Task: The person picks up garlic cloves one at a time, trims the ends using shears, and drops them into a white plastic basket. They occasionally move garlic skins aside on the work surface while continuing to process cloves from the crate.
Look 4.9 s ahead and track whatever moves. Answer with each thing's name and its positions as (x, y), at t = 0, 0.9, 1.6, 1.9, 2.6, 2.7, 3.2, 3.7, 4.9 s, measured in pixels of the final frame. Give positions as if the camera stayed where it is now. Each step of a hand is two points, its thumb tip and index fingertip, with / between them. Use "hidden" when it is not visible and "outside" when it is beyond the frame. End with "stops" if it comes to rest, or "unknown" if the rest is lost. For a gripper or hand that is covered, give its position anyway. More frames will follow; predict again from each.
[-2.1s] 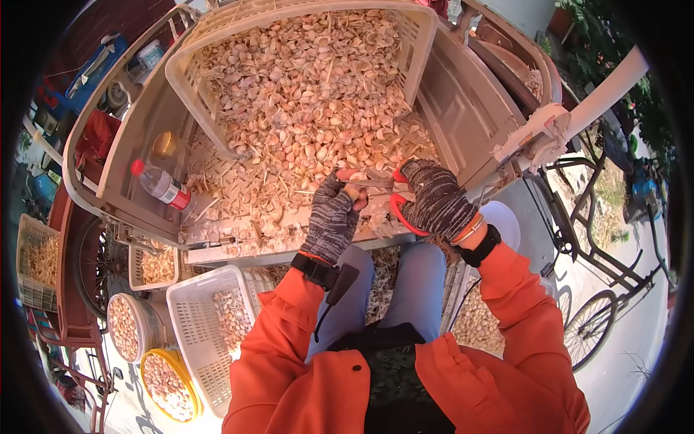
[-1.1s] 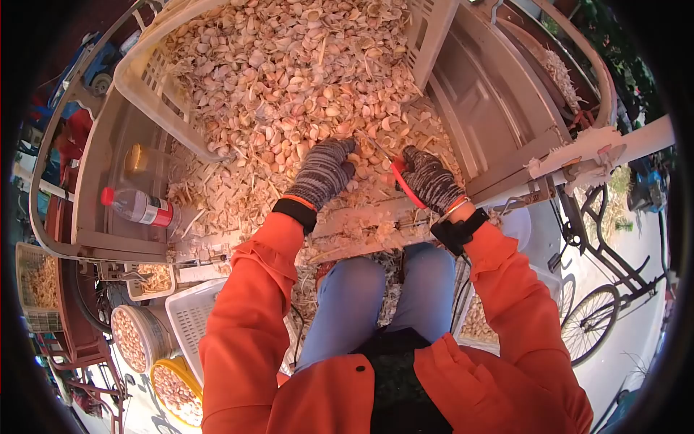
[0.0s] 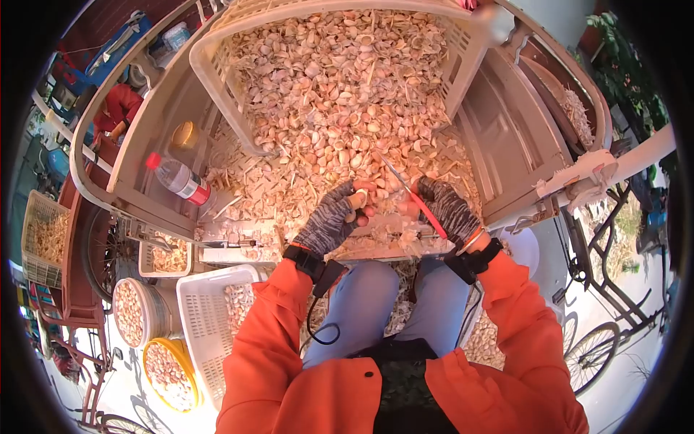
red-handled shears: (414, 196) (389, 114) (448, 216) (468, 237) (533, 294) (533, 303) (557, 354) (562, 364) (391, 204)
small handful of garlic cloves: (358, 200) (363, 136) (406, 202) (423, 218) (461, 282) (461, 288) (488, 325) hidden hidden
pale garlic clove: hidden hidden hidden hidden (507, 301) (509, 308) (543, 348) hidden hidden
left hand: (365, 197)/(372, 196) (367, 136)/(366, 125) (407, 198)/(410, 190) (429, 218)/(433, 209) (461, 277)/(475, 266) (458, 282)/(476, 274) (490, 320)/(494, 313) (342, 317)/(341, 307) (337, 189)/(340, 168)
right hand: (407, 208)/(409, 197) (376, 125)/(378, 119) (452, 226)/(459, 205) (465, 249)/(464, 235) (504, 308)/(521, 285) (505, 315)/(527, 291) (540, 349)/(556, 344) (559, 361)/(569, 359) (394, 213)/(397, 199)

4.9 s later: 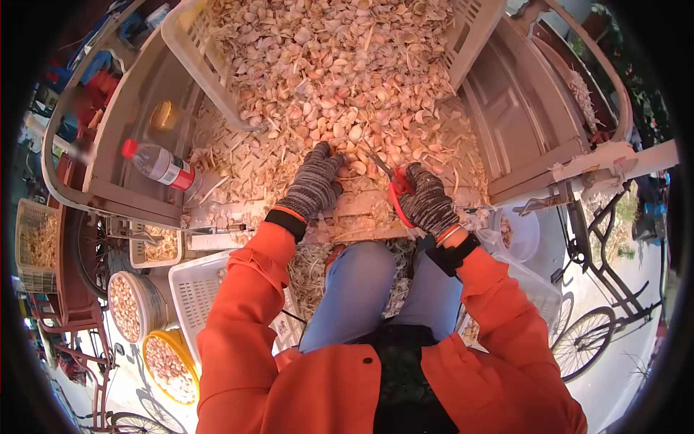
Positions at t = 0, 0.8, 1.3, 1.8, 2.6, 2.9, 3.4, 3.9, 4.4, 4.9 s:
red-handled shears: (394, 181) (414, 247) (434, 225) (378, 168) (398, 233) (452, 235) (387, 167) (365, 181) (390, 242) (416, 214)
small handful of garlic cloves: hidden (372, 235) (343, 203) hidden hidden (391, 278) (354, 225) (322, 178) (344, 222) (362, 199)
left hand: (332, 164)/(336, 141) (379, 231)/(382, 239) (346, 204)/(350, 194) (371, 165)/(372, 158) (396, 231)/(395, 219) (401, 280)/(403, 273) (328, 163)/(319, 148) (317, 173)/(325, 174) (338, 217)/(349, 217) (347, 180)/(357, 159)
right hand: (397, 191)/(400, 175) (422, 258)/(425, 245) (431, 232)/(434, 231) (379, 176)/(383, 159) (398, 236)/(405, 213) (438, 251)/(445, 236) (390, 174)/(397, 160) (371, 199)/(376, 173) (397, 242)/(399, 227) (416, 223)/(423, 214)

